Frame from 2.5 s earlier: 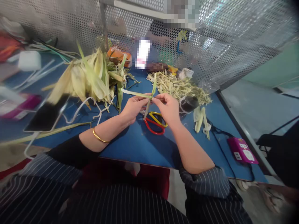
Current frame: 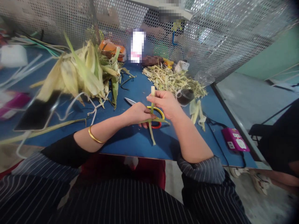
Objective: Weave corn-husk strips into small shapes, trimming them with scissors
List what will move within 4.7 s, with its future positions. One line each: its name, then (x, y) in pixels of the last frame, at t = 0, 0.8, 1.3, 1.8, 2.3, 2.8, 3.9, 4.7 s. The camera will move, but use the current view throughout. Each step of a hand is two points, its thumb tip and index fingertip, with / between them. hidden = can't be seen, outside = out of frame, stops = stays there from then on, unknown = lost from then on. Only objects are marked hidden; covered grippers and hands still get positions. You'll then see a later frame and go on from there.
woven corn-husk strips: (151, 117) (137, 94) (140, 94) (145, 96) (148, 98) (141, 91) (145, 97) (148, 98)
left hand: (156, 117)/(154, 121) (138, 88)/(141, 90) (144, 89)/(146, 93) (149, 91)/(149, 95) (148, 101)/(150, 96) (143, 90)/(142, 88) (149, 98)/(149, 96) (149, 102)/(148, 100)
right hand: (148, 96)/(149, 100) (140, 105)/(140, 104) (135, 110)/(131, 111) (150, 95)/(151, 97) (152, 95)/(153, 99) (147, 98)/(145, 96) (158, 97)/(157, 91) (155, 93)/(156, 96)

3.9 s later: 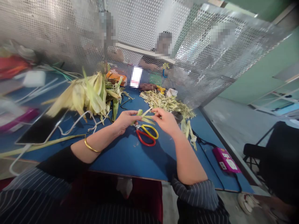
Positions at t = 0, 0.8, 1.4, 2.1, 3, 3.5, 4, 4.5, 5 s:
woven corn-husk strips: (141, 116) (143, 118) (144, 119) (148, 127) (146, 122) (146, 120) (139, 112) (138, 112) (141, 114)
left hand: (144, 118)/(144, 116) (144, 121)/(143, 120) (145, 122)/(144, 121) (145, 129)/(146, 131) (149, 124)/(145, 129) (149, 122)/(144, 126) (144, 112)/(141, 117) (142, 109)/(139, 114) (146, 114)/(146, 117)
right hand: (152, 117)/(151, 112) (149, 114)/(150, 116) (147, 120)/(149, 123) (149, 117)/(149, 121) (157, 108)/(156, 108) (151, 113)/(149, 117) (135, 121)/(134, 125) (133, 125)/(134, 130) (136, 123)/(134, 128)

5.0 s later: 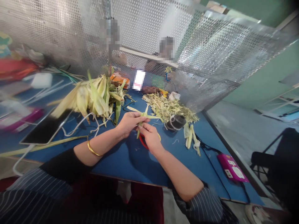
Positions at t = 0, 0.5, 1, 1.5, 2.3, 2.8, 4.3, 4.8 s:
woven corn-husk strips: (144, 116) (143, 116) (141, 115) (146, 124) (148, 130) (145, 123) (144, 119) (145, 115)
left hand: (149, 117)/(148, 120) (148, 118)/(148, 118) (145, 114)/(142, 115) (151, 122)/(147, 127) (152, 132)/(150, 137) (149, 117)/(150, 126) (149, 117)/(147, 120) (149, 118)/(147, 113)
right hand: (139, 126)/(136, 130) (151, 117)/(152, 118) (149, 120)/(150, 125) (150, 118)/(150, 122) (148, 120)/(150, 126) (157, 113)/(154, 117) (160, 114)/(160, 112) (143, 123)/(143, 129)

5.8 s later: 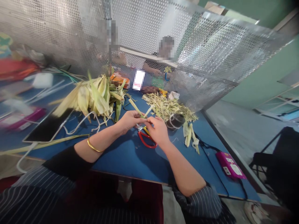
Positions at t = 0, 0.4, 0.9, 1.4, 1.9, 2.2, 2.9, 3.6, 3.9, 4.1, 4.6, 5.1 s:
woven corn-husk strips: (143, 117) (144, 118) (145, 119) (146, 125) (148, 126) (145, 119) (145, 119) (146, 115) (146, 115) (144, 114) (145, 115) (144, 117)
left hand: (148, 120)/(147, 117) (147, 120)/(146, 119) (148, 119)/(147, 121) (150, 126)/(149, 128) (151, 131)/(142, 134) (149, 115)/(147, 124) (148, 120)/(147, 122) (148, 117)/(149, 115) (146, 117)/(146, 114) (146, 115)/(146, 113) (146, 117)/(146, 116) (144, 112)/(147, 117)
right hand: (145, 121)/(146, 126) (145, 124)/(149, 130) (150, 117)/(149, 121) (150, 118)/(150, 118) (148, 120)/(149, 124) (158, 114)/(156, 113) (148, 124)/(151, 130) (142, 123)/(140, 126) (141, 125)/(142, 133) (145, 124)/(144, 129) (148, 122)/(149, 126) (159, 113)/(153, 119)

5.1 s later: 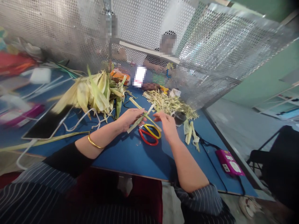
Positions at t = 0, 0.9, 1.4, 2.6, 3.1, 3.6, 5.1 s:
woven corn-husk strips: (145, 114) (148, 125) (147, 119) (149, 115) (145, 115) stops
left hand: (145, 109)/(148, 114) (152, 126)/(144, 132) (151, 118)/(142, 125) (151, 115)/(151, 118) (148, 115)/(148, 112) (149, 115)/(149, 113) (148, 116)/(148, 116)
right hand: (160, 111)/(154, 117) (150, 119)/(150, 120) (151, 119)/(149, 123) (152, 118)/(149, 120) (148, 121)/(147, 124) (148, 121)/(148, 124) (151, 117)/(150, 122)

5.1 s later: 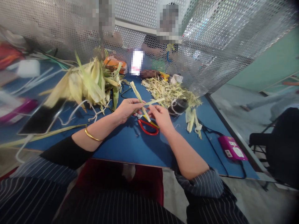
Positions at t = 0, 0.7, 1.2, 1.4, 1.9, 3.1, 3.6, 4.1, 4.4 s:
woven corn-husk strips: (143, 106) (147, 114) (147, 113) (142, 99) (146, 104) (143, 104) (145, 110) (145, 116) (148, 116)
left hand: (146, 105)/(146, 105) (151, 118)/(149, 120) (151, 111)/(148, 116) (145, 102)/(146, 100) (147, 106)/(149, 104) (145, 105)/(146, 103) (148, 111)/(149, 111) (150, 117)/(149, 120) (153, 119)/(148, 124)
right hand: (149, 106)/(148, 112) (148, 108)/(149, 109) (155, 104)/(155, 100) (150, 111)/(148, 113) (141, 113)/(141, 118) (145, 113)/(146, 119) (154, 103)/(153, 107) (156, 102)/(157, 99) (152, 106)/(151, 109)

